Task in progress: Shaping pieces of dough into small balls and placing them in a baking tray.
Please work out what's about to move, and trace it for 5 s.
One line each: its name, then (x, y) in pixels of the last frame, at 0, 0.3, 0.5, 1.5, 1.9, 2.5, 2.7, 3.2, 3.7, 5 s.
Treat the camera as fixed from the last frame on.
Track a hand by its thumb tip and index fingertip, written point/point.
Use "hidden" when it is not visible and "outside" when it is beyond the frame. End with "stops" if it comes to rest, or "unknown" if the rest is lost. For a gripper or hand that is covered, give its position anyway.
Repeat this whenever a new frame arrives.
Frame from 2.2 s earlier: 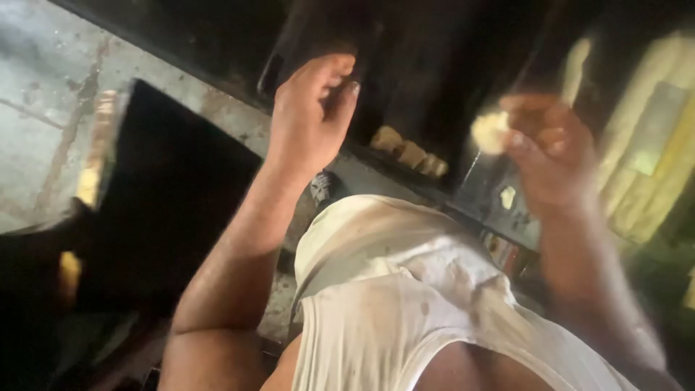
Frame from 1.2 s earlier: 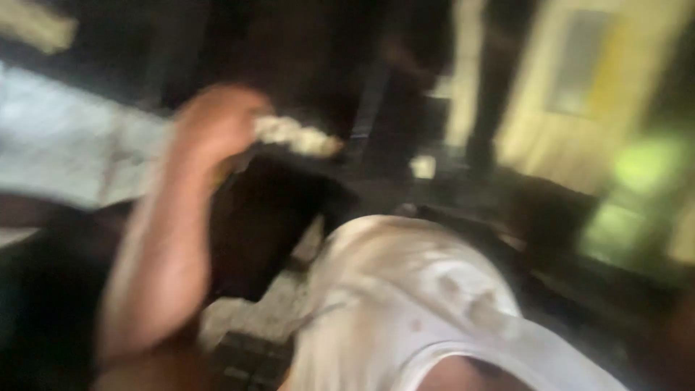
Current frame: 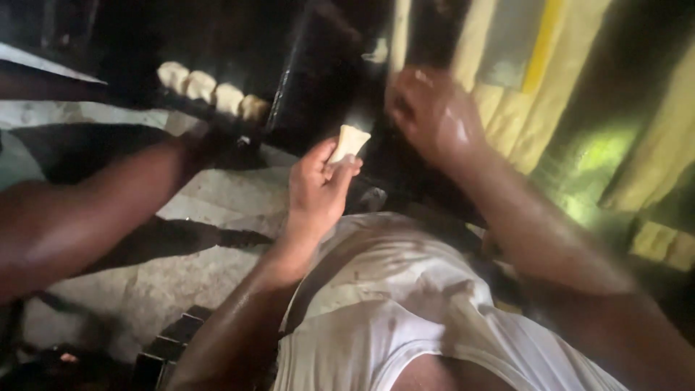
small dough piece: (349, 143) (319, 145) (320, 141) (418, 163) (443, 151) (425, 144) (426, 155) (463, 175) (320, 107) hidden
tiny dough scrap: (452, 173) (452, 173) (365, 125) hidden hidden hidden hidden hidden hidden hidden
left hand: (353, 157)/(353, 142) (324, 152)/(324, 143) (318, 143)/(322, 129) (415, 142)/(410, 125) (427, 163)/(411, 150) (424, 150)/(424, 133) (428, 159)/(419, 150) (306, 101)/(302, 68) (282, 107)/(282, 75) (367, 68)/(387, 46)
right hand: (392, 112)/(394, 84) (386, 164)/(382, 159) (374, 149)/(378, 145) (435, 177)/(431, 164) (459, 149)/(458, 138) (433, 178)/(441, 168) (436, 146)/(439, 111) (455, 170)/(457, 163) (342, 110)/(346, 96) unknown

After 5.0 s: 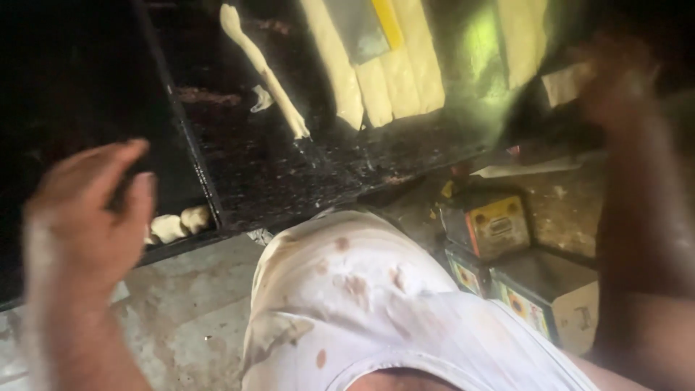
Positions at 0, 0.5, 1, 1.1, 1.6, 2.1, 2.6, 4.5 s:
small dough piece: hidden (304, 195) (224, 238) (203, 253) (201, 241) (174, 232) (167, 241) hidden
small dough piece: (555, 84) (555, 84) hidden hidden hidden hidden hidden (536, 81)
left hand: (138, 181)/(135, 152) (330, 188)/(327, 165) (257, 199)/(255, 192) (267, 204)/(262, 204) (268, 200)/(276, 171) (226, 193)/(222, 168) (202, 209)/(206, 194) unknown

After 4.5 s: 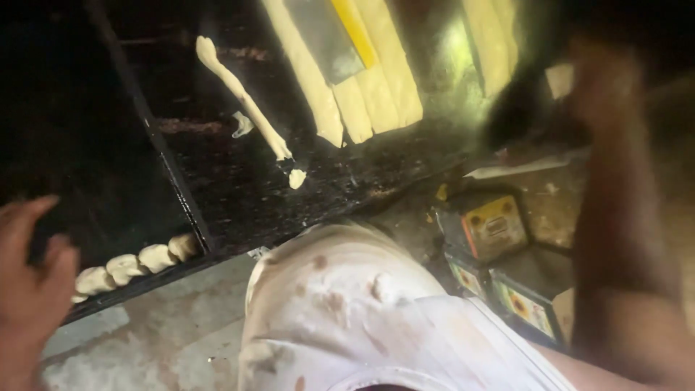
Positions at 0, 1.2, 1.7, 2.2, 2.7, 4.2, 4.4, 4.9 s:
small dough piece: (561, 80) (241, 215) (115, 251) (190, 231) (311, 233) (193, 253) (199, 249) (61, 316)
right hand: (529, 126)/(530, 121) (308, 185)/(295, 179) (270, 152)/(268, 144) (263, 187)/(265, 167) (304, 245)/(304, 228) (237, 209)/(238, 198) (243, 199)/(259, 196) (149, 243)/(142, 230)

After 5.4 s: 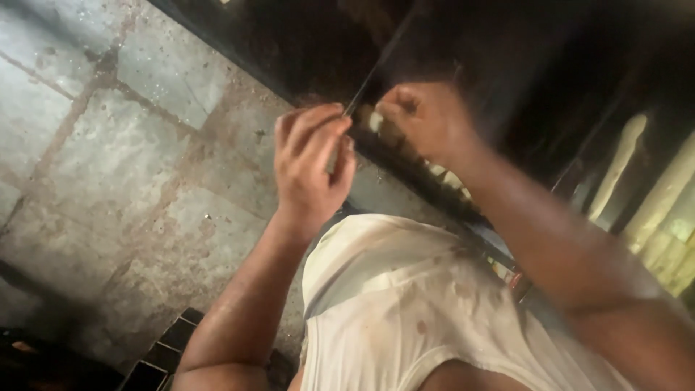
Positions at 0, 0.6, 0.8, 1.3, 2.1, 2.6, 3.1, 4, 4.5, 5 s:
small dough piece: (372, 117) (425, 86) stops
long thick dough strip: outside outside outside (640, 177) (622, 280) (648, 281) (649, 285) (678, 294) outside outside
left hand: (343, 137)/(345, 121) (384, 108)/(377, 107) (368, 73)/(357, 83) (601, 200)/(602, 189) (584, 253)/(577, 242) (615, 269)/(603, 246) (584, 259)/(596, 237) (580, 240)/(584, 226) (598, 242)/(605, 224) (577, 242)/(581, 230)
right hand: (381, 113)/(382, 111) (465, 118)/(463, 108) (616, 148)/(608, 138) outside (691, 353)/(691, 338) (620, 297)/(650, 290) (595, 289)/(631, 277) (562, 272)/(599, 249) (634, 206)/(646, 202) (686, 236)/outside

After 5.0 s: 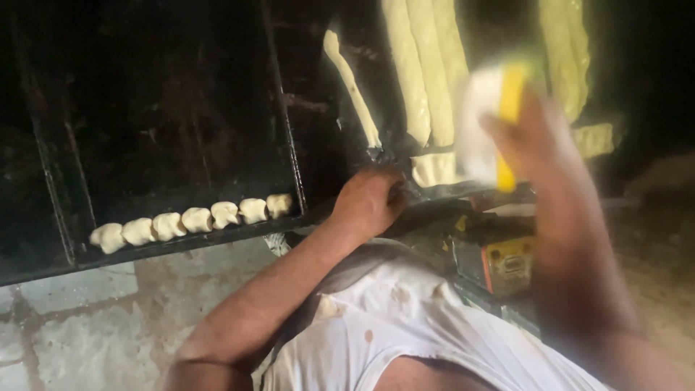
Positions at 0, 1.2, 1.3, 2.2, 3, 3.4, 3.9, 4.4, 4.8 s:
metal dough scraper with yellow handle: (492, 125) (593, 169) (582, 171) (404, 100) stops
small dough piece: hidden (460, 191) (460, 191) (427, 211) (330, 173) (371, 186) (382, 199) (390, 192) (369, 197)
left hand: (403, 195)/(400, 181) (408, 186)/(403, 177) (407, 188)/(404, 180) (409, 206)/(401, 196) (344, 172)/(337, 158) (392, 200)/(386, 184) (370, 179)/(380, 174) (397, 214)/(378, 189) (371, 199)/(374, 173)
right hand: (482, 114)/(511, 81) (591, 173)/(594, 174) (599, 175)/(605, 175) (433, 202)/(417, 183) (382, 197)/(376, 191) (383, 167)/(382, 147) (398, 206)/(394, 195) (400, 175)/(398, 167) (399, 204)/(392, 200)

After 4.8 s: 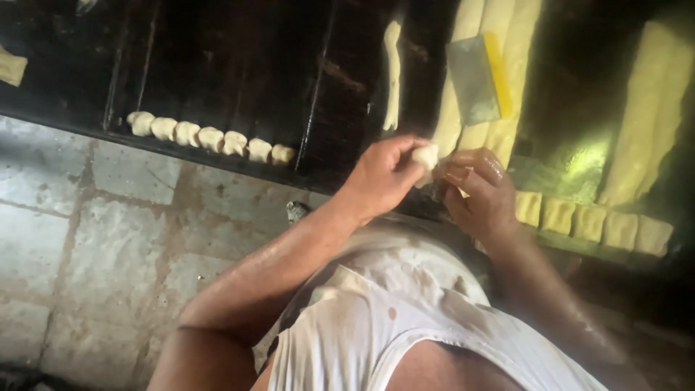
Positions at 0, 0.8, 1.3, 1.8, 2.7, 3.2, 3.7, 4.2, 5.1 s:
small dough piece: (425, 160) (431, 172) (414, 184) (360, 144) (329, 147) stops
small dough piece: (529, 202) (529, 202) (529, 202) (517, 203) (498, 206) (350, 105) (402, 130) (426, 143) (435, 147)
tiny dough scrap: hidden hidden hidden hidden hidden (432, 117) (422, 190) hidden hidden
left hand: (423, 166)/(432, 147) (421, 170)/(409, 119) (316, 133)/(312, 106) (356, 145)/(358, 124) (374, 147)/(366, 135) (355, 120)/(351, 99) (401, 146)/(405, 130) (429, 152)/(440, 142) (432, 167)/(442, 145)
right hand: (444, 183)/(442, 173) (429, 168)/(419, 155) (418, 185)/(419, 170) (415, 155)/(415, 142) (505, 208)/(517, 195) (431, 120)/(436, 102) (434, 186)/(431, 175) (434, 163)/(449, 147) (440, 163)/(454, 148)

